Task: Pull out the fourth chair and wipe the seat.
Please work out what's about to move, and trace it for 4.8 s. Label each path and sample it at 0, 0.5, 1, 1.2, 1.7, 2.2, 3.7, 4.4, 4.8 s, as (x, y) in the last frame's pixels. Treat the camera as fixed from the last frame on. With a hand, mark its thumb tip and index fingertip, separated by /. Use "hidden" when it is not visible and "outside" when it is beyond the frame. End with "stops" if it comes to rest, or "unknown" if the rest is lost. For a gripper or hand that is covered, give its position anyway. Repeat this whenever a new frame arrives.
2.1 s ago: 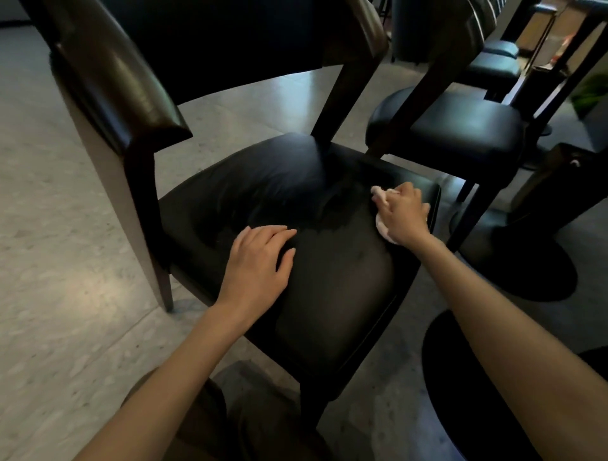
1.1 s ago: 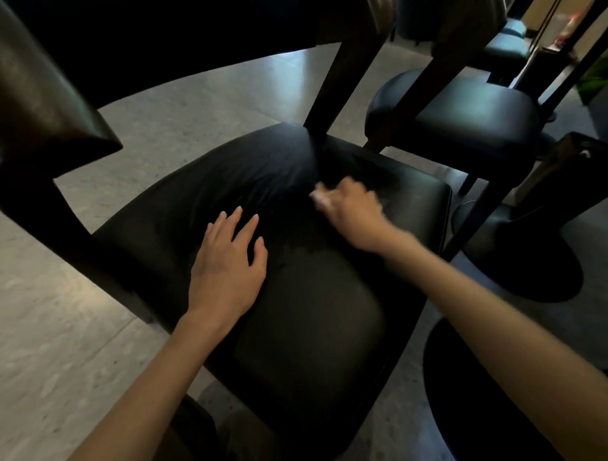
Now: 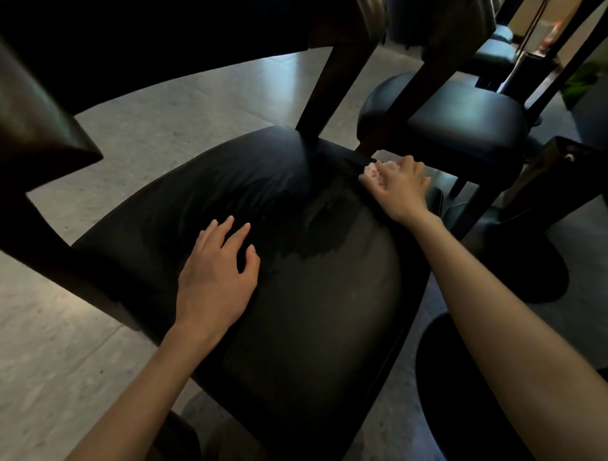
pink speckled cleaning cloth: (374, 172) (378, 170) (318, 200) (315, 192) (336, 189) (360, 144) (254, 217) (275, 198) (281, 129)
left hand: (251, 243)/(244, 216) (250, 243)/(243, 216) (251, 244)/(244, 217) (251, 243)/(244, 216) (250, 242)/(242, 217) (218, 246)/(213, 216) (206, 247)/(199, 217) (205, 245)/(196, 213) (202, 245)/(194, 213)
right hand: (365, 176)/(376, 167) (377, 174)/(382, 166) (313, 203)/(314, 199) (315, 203)/(308, 186) (334, 194)/(334, 197) (360, 148)/(360, 144) (263, 225)/(244, 219) (262, 212)/(243, 198) (283, 130)/(272, 126)

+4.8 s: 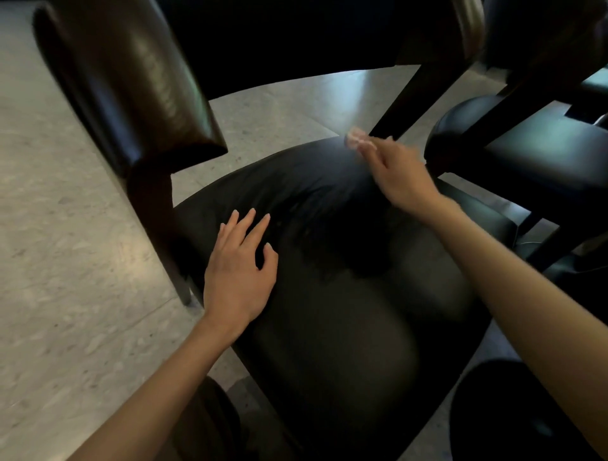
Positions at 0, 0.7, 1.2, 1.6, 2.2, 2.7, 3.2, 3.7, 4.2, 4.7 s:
pink speckled cleaning cloth: (359, 141) (316, 212) (337, 160) (343, 157) (274, 236) (239, 193) (244, 212) (332, 330) (270, 235) (306, 253)
left hand: (268, 240)/(264, 209) (264, 239)/(257, 209) (258, 236)/(251, 207) (256, 236)/(256, 214) (217, 285)/(218, 264) (220, 303)/(213, 269) (218, 304)/(212, 269) (201, 314)/(210, 273) (195, 308)/(211, 271) (193, 313)/(210, 275)
right hand: (362, 143)/(350, 137) (300, 228)/(285, 216) (328, 154)/(329, 135) (320, 153)/(326, 171) (247, 256)/(233, 254) (208, 194)/(210, 211) (213, 230)/(203, 224) (313, 330)/(300, 343) (231, 244)/(228, 218) (291, 221)/(285, 230)

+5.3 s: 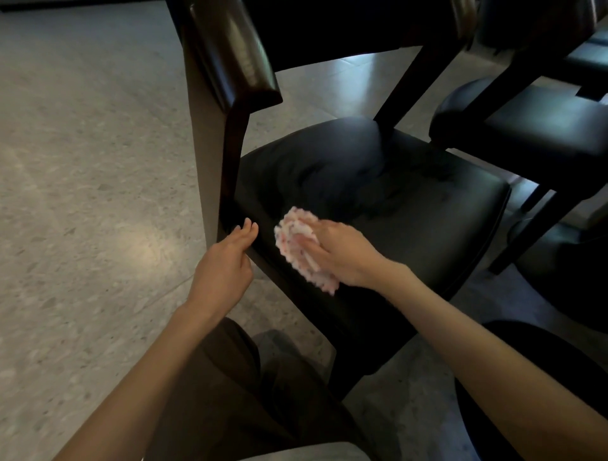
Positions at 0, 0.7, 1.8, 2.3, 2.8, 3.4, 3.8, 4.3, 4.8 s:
pink speckled cleaning cloth: (301, 247) (325, 173) (290, 209) (411, 182) (433, 204) (425, 200) (431, 176) (424, 167) (412, 203)
left hand: (243, 251)/(254, 218) (246, 248)/(256, 218) (243, 247)/(255, 217) (308, 229)/(308, 201) (333, 210)/(332, 184) (350, 203)/(353, 184) (335, 203)/(339, 184) (336, 200)/(339, 181) (331, 199)/(337, 173)
right hand: (298, 236)/(294, 248) (306, 174)/(300, 169) (275, 219)/(257, 220) (407, 185)/(403, 174) (434, 187)/(419, 190) (410, 198)/(396, 190) (428, 158)/(421, 152) (395, 164)/(393, 164) (413, 201)/(389, 188)

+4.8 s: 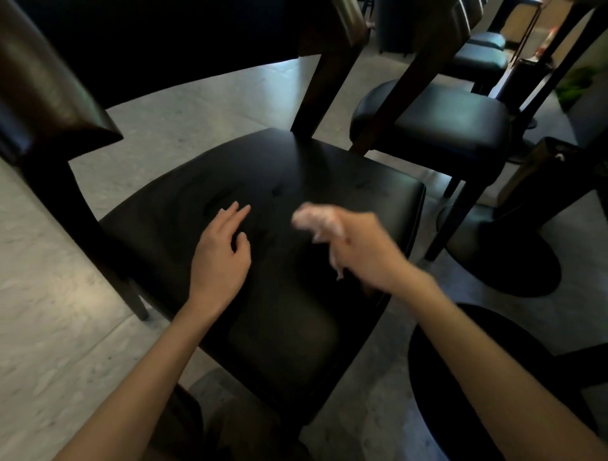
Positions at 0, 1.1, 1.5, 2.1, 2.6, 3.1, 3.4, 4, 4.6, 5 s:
pink speckled cleaning cloth: (323, 226) (374, 220) (385, 186) (352, 251) (313, 231) (285, 213) (258, 236) (183, 230) (275, 355) (271, 212)
left hand: (242, 230)/(245, 200) (274, 243)/(277, 223) (274, 246)/(276, 224) (264, 240)/(272, 225) (230, 259)/(226, 234) (201, 301)/(178, 268) (202, 300)/(181, 268) (131, 342)/(121, 303) (186, 310)/(185, 270) (203, 310)/(189, 272)
right hand: (324, 224)/(297, 214) (370, 222)/(367, 229) (374, 188)/(375, 179) (327, 257)/(315, 242) (312, 238)/(303, 216) (283, 226)/(273, 197) (256, 250)/(236, 220) (149, 254)/(139, 234) (269, 378)/(235, 376) (246, 222)/(249, 203)

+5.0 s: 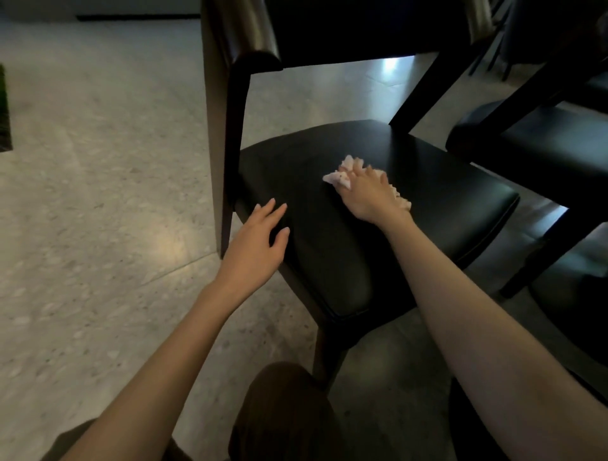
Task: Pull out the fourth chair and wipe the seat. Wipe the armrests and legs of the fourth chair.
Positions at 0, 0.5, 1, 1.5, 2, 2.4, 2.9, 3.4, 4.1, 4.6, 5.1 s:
pink speckled cleaning cloth: (356, 177) (349, 220) (343, 240) hidden hidden outside outside outside outside outside outside
left hand: (288, 226)/(284, 197) (297, 219)/(296, 199) (288, 208)/(295, 191) unknown
right hand: (334, 178)/(339, 167) (331, 223)/(327, 237) (326, 236)/(326, 244) unknown

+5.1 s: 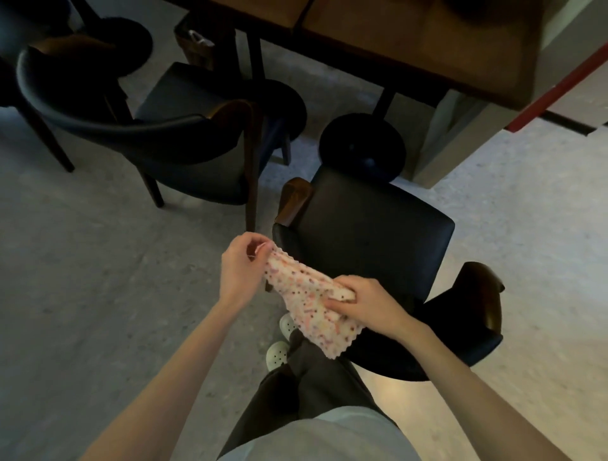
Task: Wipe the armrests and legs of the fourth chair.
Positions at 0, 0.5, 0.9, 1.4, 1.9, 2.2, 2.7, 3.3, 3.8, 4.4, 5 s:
pink speckled cleaning cloth: (312, 302) (341, 254) (336, 257) (301, 244) (285, 223) (315, 288) (300, 259) (330, 289) (388, 346) (309, 296) (292, 270)
left hand: (268, 245)/(271, 241) (336, 273)/(335, 233) (315, 282)/(309, 248) (292, 275)/(274, 240) (293, 282)/(275, 258) (292, 288)/(274, 266) (308, 311)/(285, 288) (308, 315)/(288, 298) (308, 316)/(292, 301) (317, 332)/(297, 310) (319, 345)/(300, 312)
right hand: (321, 301)/(322, 293) (347, 230)/(357, 213) (333, 248)/(338, 237) (308, 259)/(300, 243) (302, 232)/(283, 213) (334, 298)/(311, 280) (317, 269)/(294, 246) (351, 291)/(318, 275) (406, 342)/(374, 340) (330, 303)/(299, 289) (314, 279)/(285, 260)

